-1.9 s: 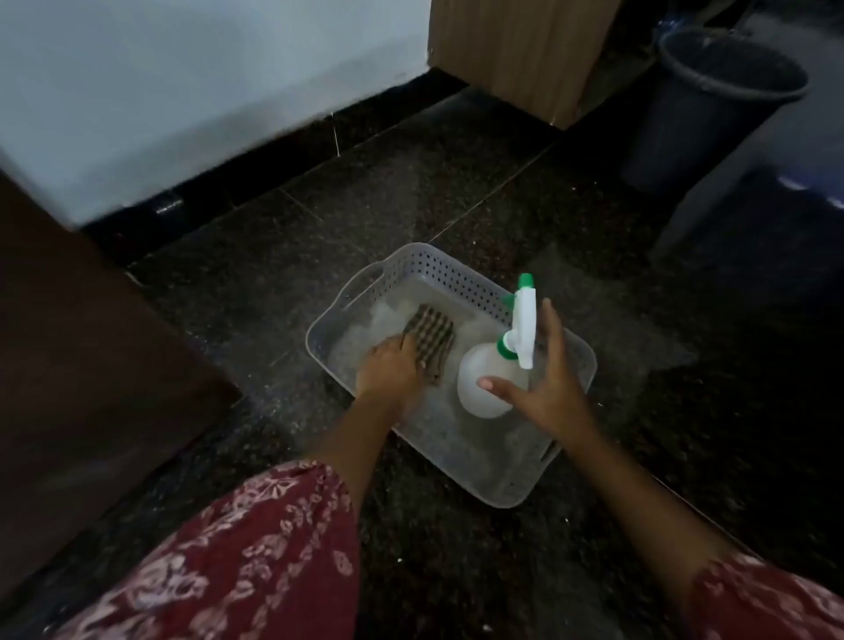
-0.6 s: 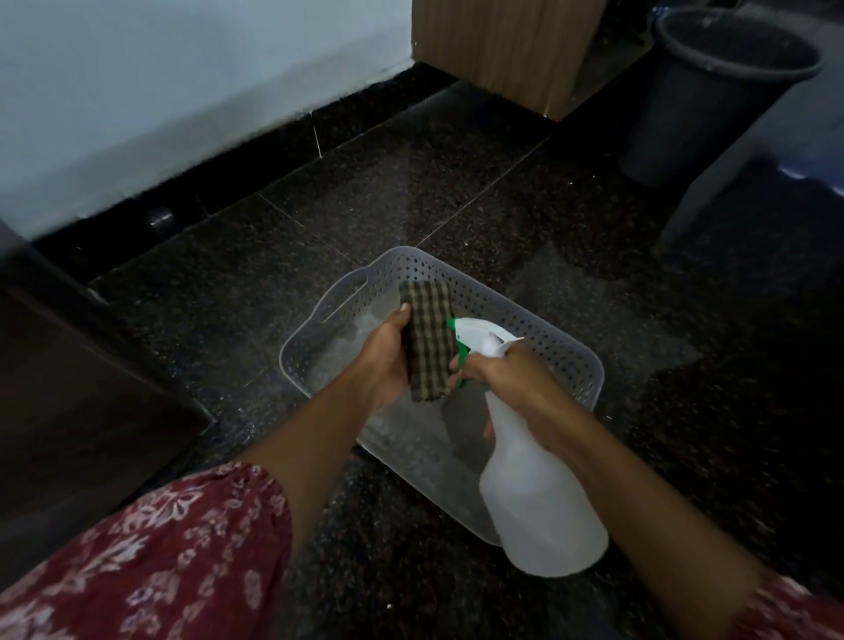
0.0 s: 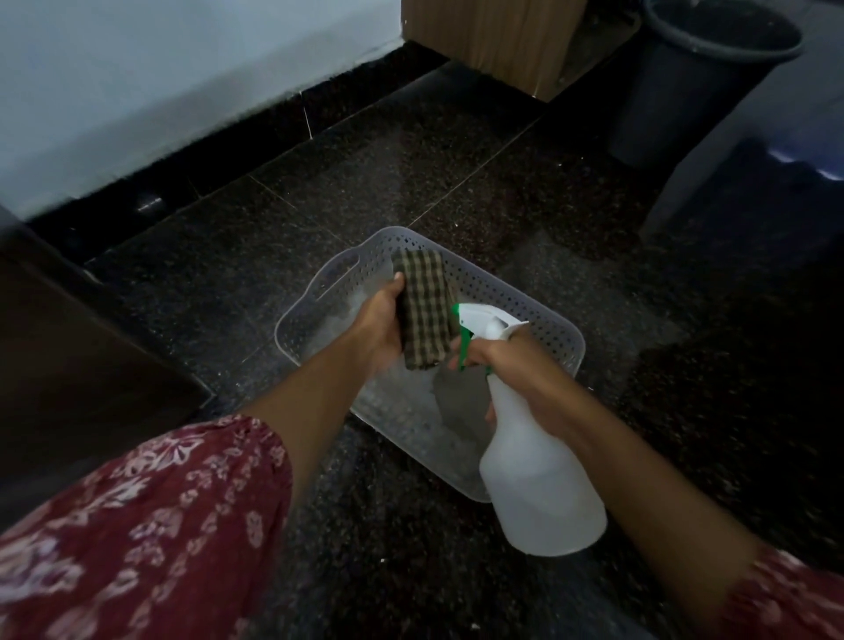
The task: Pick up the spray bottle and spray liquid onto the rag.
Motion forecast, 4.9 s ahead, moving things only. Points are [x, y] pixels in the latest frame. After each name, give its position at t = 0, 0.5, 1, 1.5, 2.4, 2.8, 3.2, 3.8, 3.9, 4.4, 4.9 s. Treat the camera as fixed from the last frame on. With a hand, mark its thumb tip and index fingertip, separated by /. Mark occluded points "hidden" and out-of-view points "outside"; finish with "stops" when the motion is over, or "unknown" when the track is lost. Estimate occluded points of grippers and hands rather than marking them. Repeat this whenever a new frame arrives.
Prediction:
green checkered rag: [425, 309] [428, 316] [433, 311] [430, 309] [429, 314] [429, 309] [430, 310] [424, 315] [422, 315] [418, 317] [397, 273]
white spray bottle with green nozzle: [530, 451] [528, 439] [540, 462] [536, 462] [529, 456] [530, 459] [524, 440] [495, 355] [492, 357] [487, 376] [487, 376]
left hand: [404, 276]/[435, 292] [413, 283]/[443, 297] [415, 278]/[444, 294] [413, 276]/[438, 291] [415, 281]/[444, 295] [415, 276]/[443, 292] [417, 278]/[445, 295] [409, 281]/[437, 296] [406, 281]/[435, 296] [403, 282]/[431, 297] [363, 210]/[420, 234]
right hand: [463, 357]/[462, 343] [472, 340]/[462, 334] [469, 370]/[465, 366] [472, 368]/[473, 362] [470, 367]/[474, 347] [465, 367]/[468, 345] [476, 344]/[469, 340] [484, 302]/[493, 272] [477, 305]/[491, 277] [485, 376]/[514, 301] [389, 205]/[440, 213]

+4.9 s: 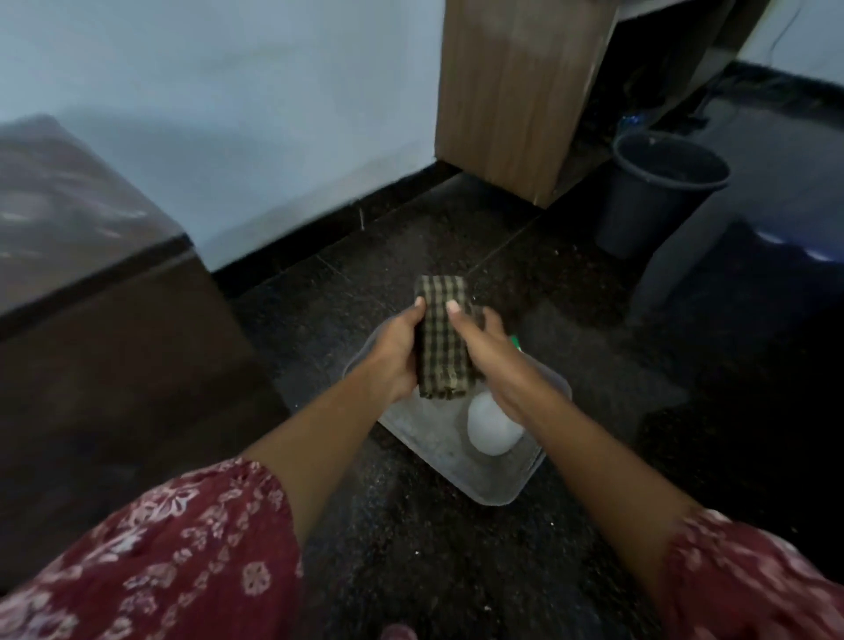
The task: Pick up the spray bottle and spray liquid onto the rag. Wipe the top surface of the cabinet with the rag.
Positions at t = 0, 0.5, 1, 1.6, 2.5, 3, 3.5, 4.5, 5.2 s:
green checkered rag: [443, 337] [141, 279] hidden hidden hidden outside hidden hidden outside
left hand: [425, 301]/[456, 314] [62, 223]/[85, 238] unknown
right hand: [445, 304]/[468, 303] [121, 266]/[76, 283] unknown

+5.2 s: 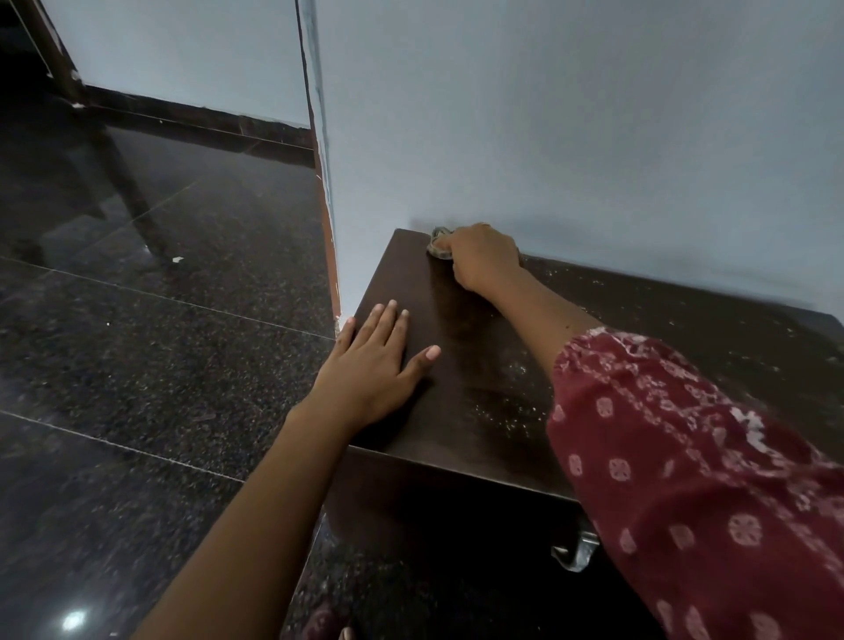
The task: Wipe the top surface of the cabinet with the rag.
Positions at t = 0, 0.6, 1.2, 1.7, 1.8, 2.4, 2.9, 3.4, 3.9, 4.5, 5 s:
green checkered rag: [448, 245] [440, 391] [468, 385] [470, 253] [475, 241] [496, 331] [508, 451] [516, 336] [520, 253] [549, 354] [581, 444]
left hand: [430, 348]/[406, 304] [429, 341]/[406, 316] [427, 357]/[409, 309] [438, 349]/[415, 301] [438, 348]/[415, 299] [441, 350]/[424, 307] [449, 351]/[442, 314] [467, 347]/[461, 307] [470, 345]/[464, 304] [487, 352]/[483, 314] [513, 358]/[504, 316]
right hand: [459, 249]/[445, 245] [461, 413]/[399, 390] [499, 397]/[443, 376] [488, 260]/[460, 249] [492, 248]/[471, 240] [515, 348]/[474, 325] [553, 489]/[500, 480] [543, 349]/[493, 332] [532, 259]/[518, 253] [575, 376]/[524, 348] [638, 518]/[582, 477]

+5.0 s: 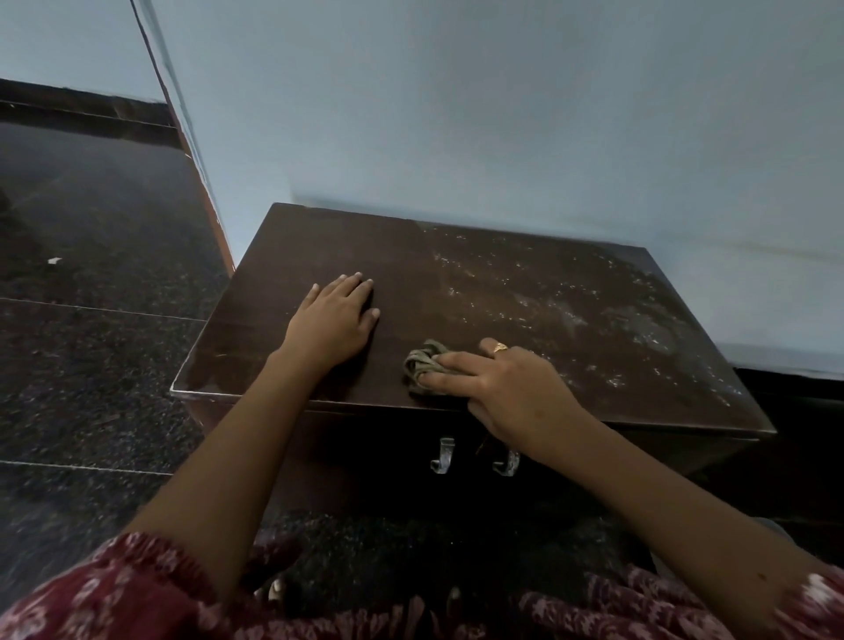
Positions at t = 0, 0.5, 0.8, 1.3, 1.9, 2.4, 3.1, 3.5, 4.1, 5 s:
green checkered rag: [430, 367] [414, 252] [421, 219] [439, 270] [478, 374] [472, 293] [476, 233] [497, 306] [542, 361] [528, 262]
left hand: [376, 306]/[370, 273] [380, 302]/[374, 267] [379, 301]/[375, 265] [382, 306]/[377, 271] [421, 322]/[417, 284] [426, 314]/[419, 278] [428, 314]/[422, 278] [442, 322]/[435, 286] [500, 402]/[477, 303] [511, 391]/[485, 296]
right hand: [477, 417]/[430, 392] [431, 255]/[400, 246] [433, 225]/[415, 217] [456, 286]/[427, 268] [521, 438]/[471, 405] [495, 303]/[456, 286] [491, 241]/[476, 233] [508, 330]/[477, 304] [567, 373]/[522, 354] [545, 274]/[513, 260]

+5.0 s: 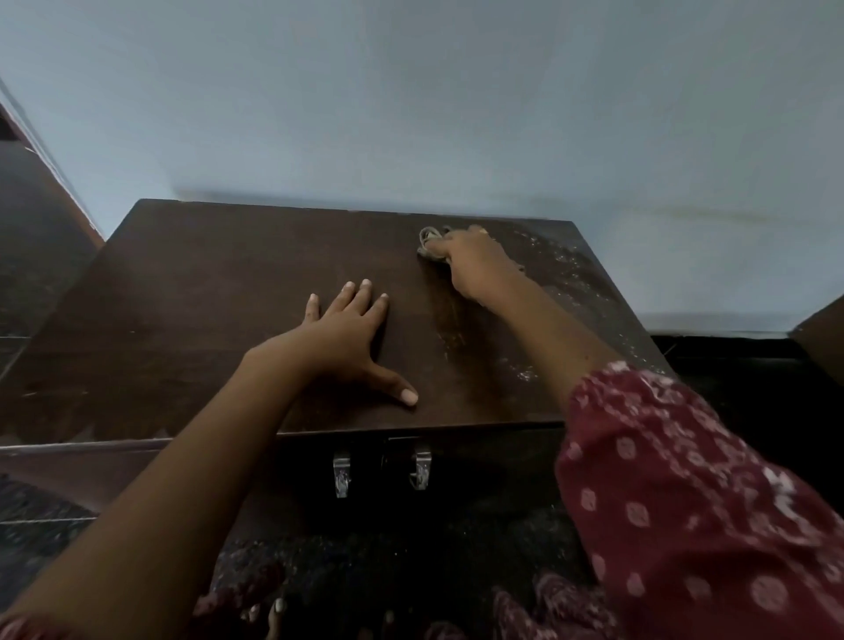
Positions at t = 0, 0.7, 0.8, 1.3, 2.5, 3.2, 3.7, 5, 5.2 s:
green checkered rag: [438, 244] [510, 361] [526, 354] [516, 333] [544, 272] [635, 335] [586, 254] [563, 218] [582, 236]
left hand: [411, 396]/[386, 287] [509, 380]/[524, 315] [529, 365]/[545, 309] [490, 305]/[524, 279] [535, 273]/[543, 242] [641, 344]/[635, 295] [585, 255]/[580, 223] [557, 228]/[560, 203] [575, 250]/[581, 223]
right hand: [456, 256]/[423, 244] [542, 385]/[496, 356] [555, 372]/[516, 337] [513, 362]/[514, 312] [537, 288]/[539, 253] [639, 348]/[628, 309] [588, 257]/[580, 229] [557, 242]/[567, 213] [573, 262]/[586, 231]

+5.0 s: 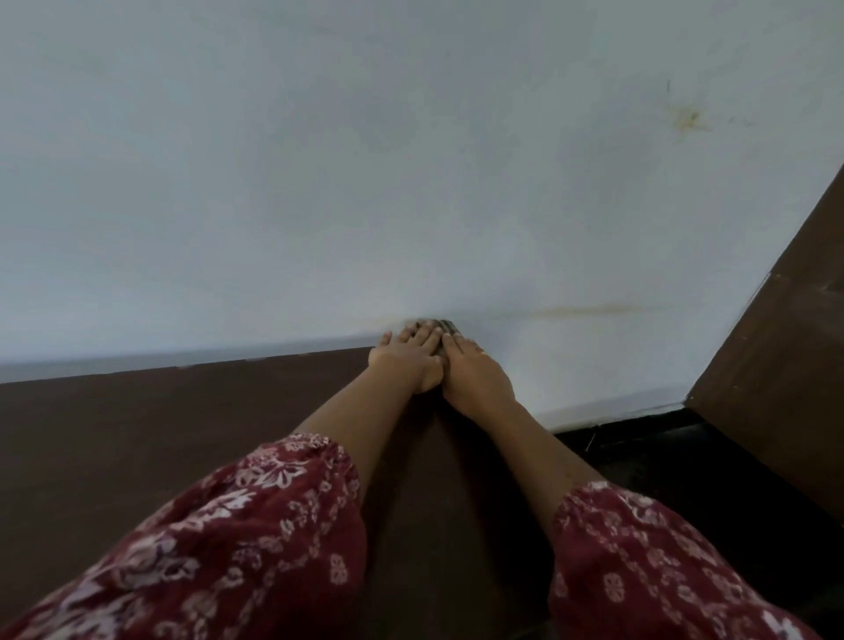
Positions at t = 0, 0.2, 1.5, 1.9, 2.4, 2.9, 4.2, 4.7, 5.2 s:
green checkered rag: [442, 339] [462, 357] [188, 398] [371, 387] [477, 489] [230, 601] hidden outside outside
left hand: [436, 352]/[437, 323] [456, 376]/[459, 343] [184, 423]/[189, 372] [375, 406]/[374, 361] [457, 491]/[469, 440] [211, 639]/[237, 541] unknown
right hand: [440, 366]/[445, 333] [459, 388]/[466, 351] [196, 420]/[199, 374] [382, 406]/[380, 366] [471, 538]/[476, 449] outside/[253, 548] unknown

